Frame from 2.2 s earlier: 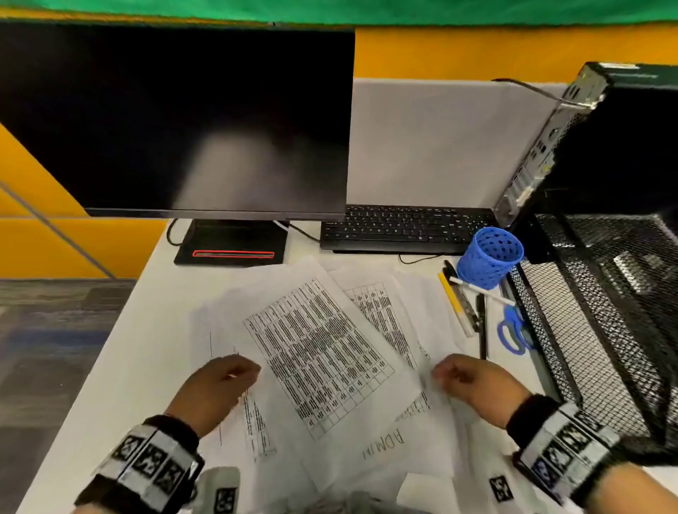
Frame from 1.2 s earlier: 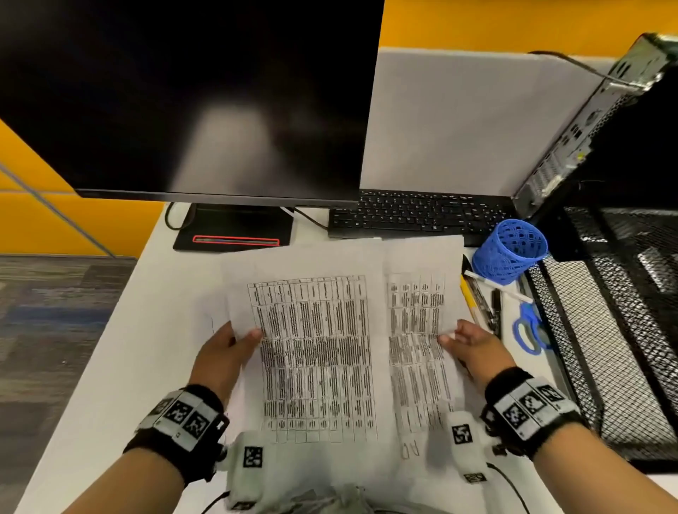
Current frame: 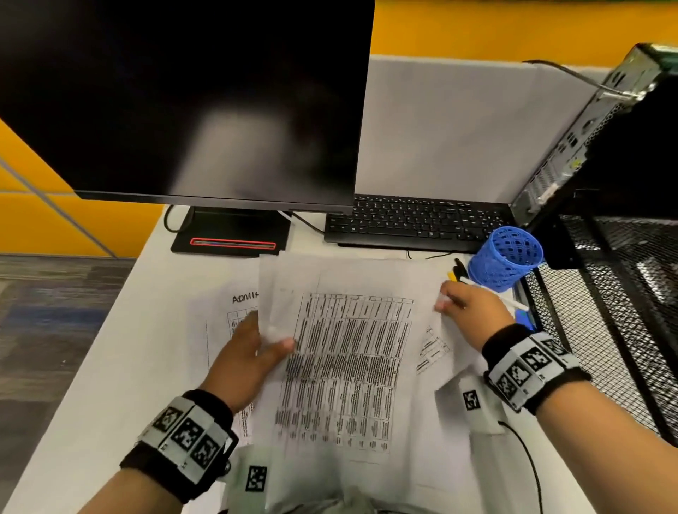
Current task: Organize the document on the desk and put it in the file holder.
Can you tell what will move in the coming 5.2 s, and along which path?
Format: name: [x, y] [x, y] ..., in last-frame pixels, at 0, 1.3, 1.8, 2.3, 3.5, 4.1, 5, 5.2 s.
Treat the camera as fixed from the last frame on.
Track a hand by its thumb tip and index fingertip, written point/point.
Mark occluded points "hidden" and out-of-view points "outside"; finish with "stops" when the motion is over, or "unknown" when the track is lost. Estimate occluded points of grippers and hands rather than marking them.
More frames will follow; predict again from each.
stack of printed table sheets: [341, 369] [333, 370] [335, 357] [351, 294] [364, 355] [378, 357] [373, 333] [376, 319]
left hand: [295, 336]/[290, 316] [283, 392]/[284, 382] [281, 323]/[282, 302] [279, 274]/[269, 259] [271, 336]/[267, 320] [221, 357]/[199, 344] [250, 338]/[254, 325] [276, 349]/[288, 342]
right hand: [442, 304]/[434, 307] [434, 320]/[449, 294] [512, 234]/[511, 229] [429, 272]/[420, 269] [412, 361]/[408, 350] [430, 365]/[428, 354] [425, 363]/[417, 347] [421, 349]/[412, 333]

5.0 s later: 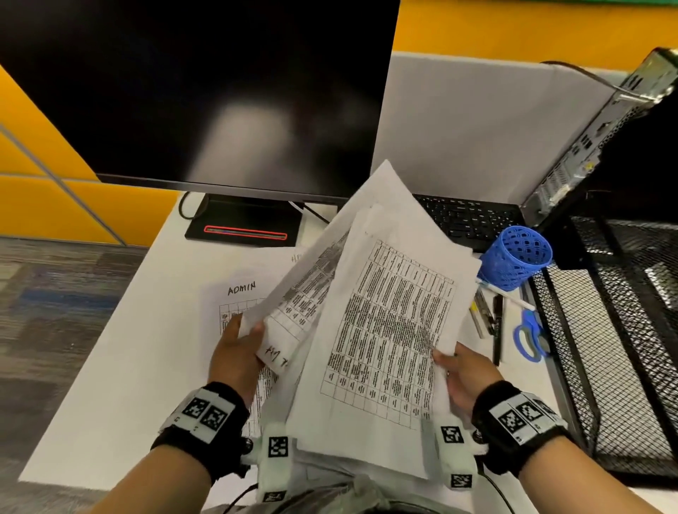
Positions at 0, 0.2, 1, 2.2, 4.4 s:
stack of printed table sheets: [381, 323] [385, 310] [416, 240] [414, 254] hidden
left hand: [261, 323]/[266, 310] [286, 335]/[298, 329] [343, 268]/[326, 228] [345, 248]/[348, 226] unknown
right hand: [431, 356]/[424, 340] [427, 342]/[419, 326] [466, 281]/[485, 249] [507, 216]/[567, 153] unknown

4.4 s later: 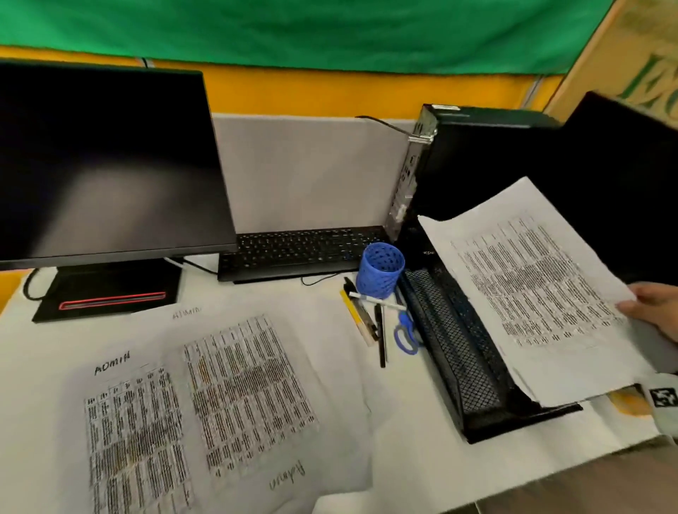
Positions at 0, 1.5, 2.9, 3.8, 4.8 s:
stack of sheets marked Admin: [246, 394] [246, 394] [200, 420] [200, 389] [190, 397]

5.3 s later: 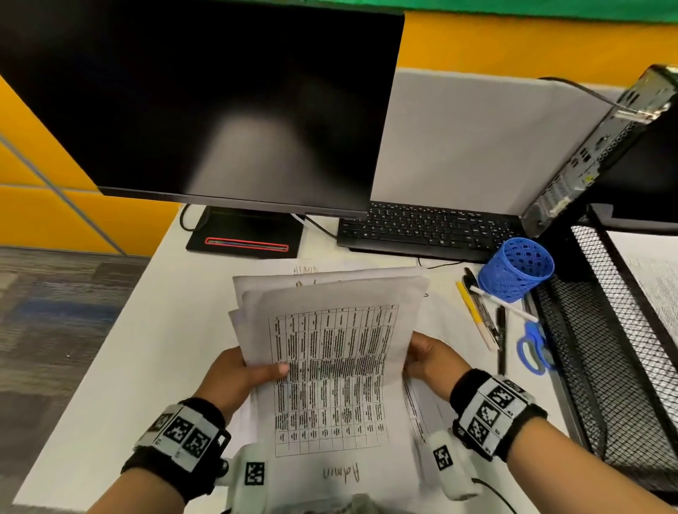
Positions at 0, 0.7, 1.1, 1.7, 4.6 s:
stack of sheets marked Admin: [331, 373] [331, 351] [368, 282] [398, 287] hidden
left hand: [291, 376]/[285, 345] [287, 338]/[280, 319] [307, 273]/[280, 247] [348, 291]/[327, 257] unknown
right hand: [410, 373]/[386, 349] [410, 338]/[402, 331] [444, 290]/[443, 270] [510, 255]/[579, 198] unknown

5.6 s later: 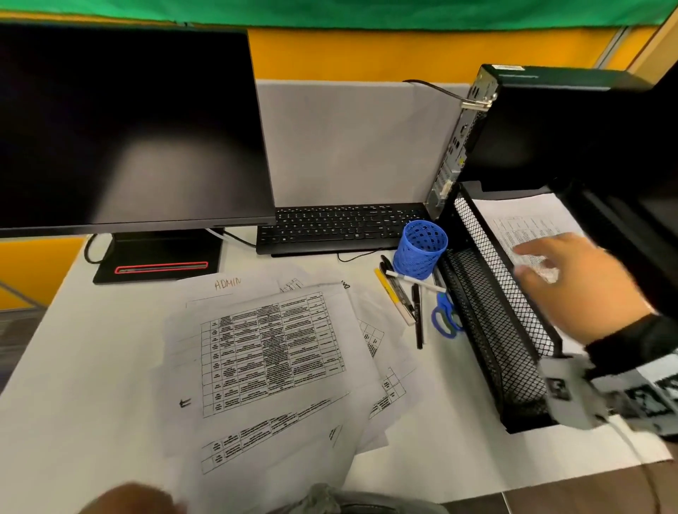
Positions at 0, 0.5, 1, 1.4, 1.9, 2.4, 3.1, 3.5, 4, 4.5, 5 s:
stack of sheets marked IT: [273, 355] [273, 355] [283, 352] [277, 352] [193, 351] [196, 396] [241, 363] [252, 383] [246, 373] [260, 307] [268, 289]

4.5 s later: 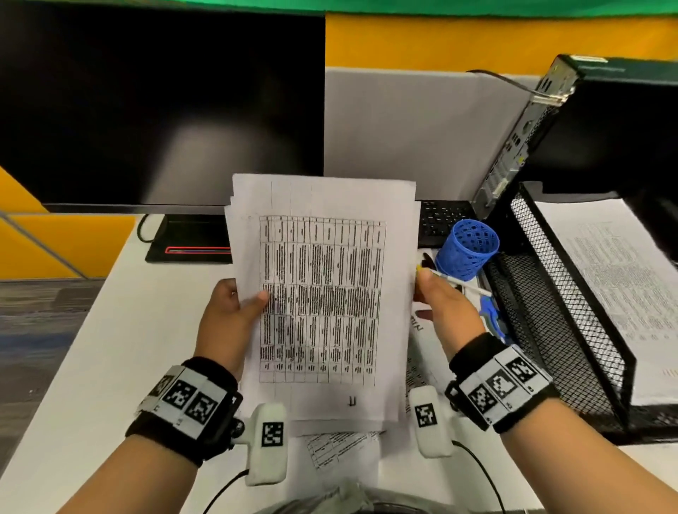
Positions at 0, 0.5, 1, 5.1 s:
stack of sheets marked IT: [321, 299] [336, 281] [344, 282] [553, 339]
left hand: [268, 287]/[261, 279] [279, 280]/[244, 243] [291, 294]/[283, 266] unknown
right hand: [415, 270]/[400, 276] [395, 291]/[403, 261] [409, 297]/[409, 273] unknown

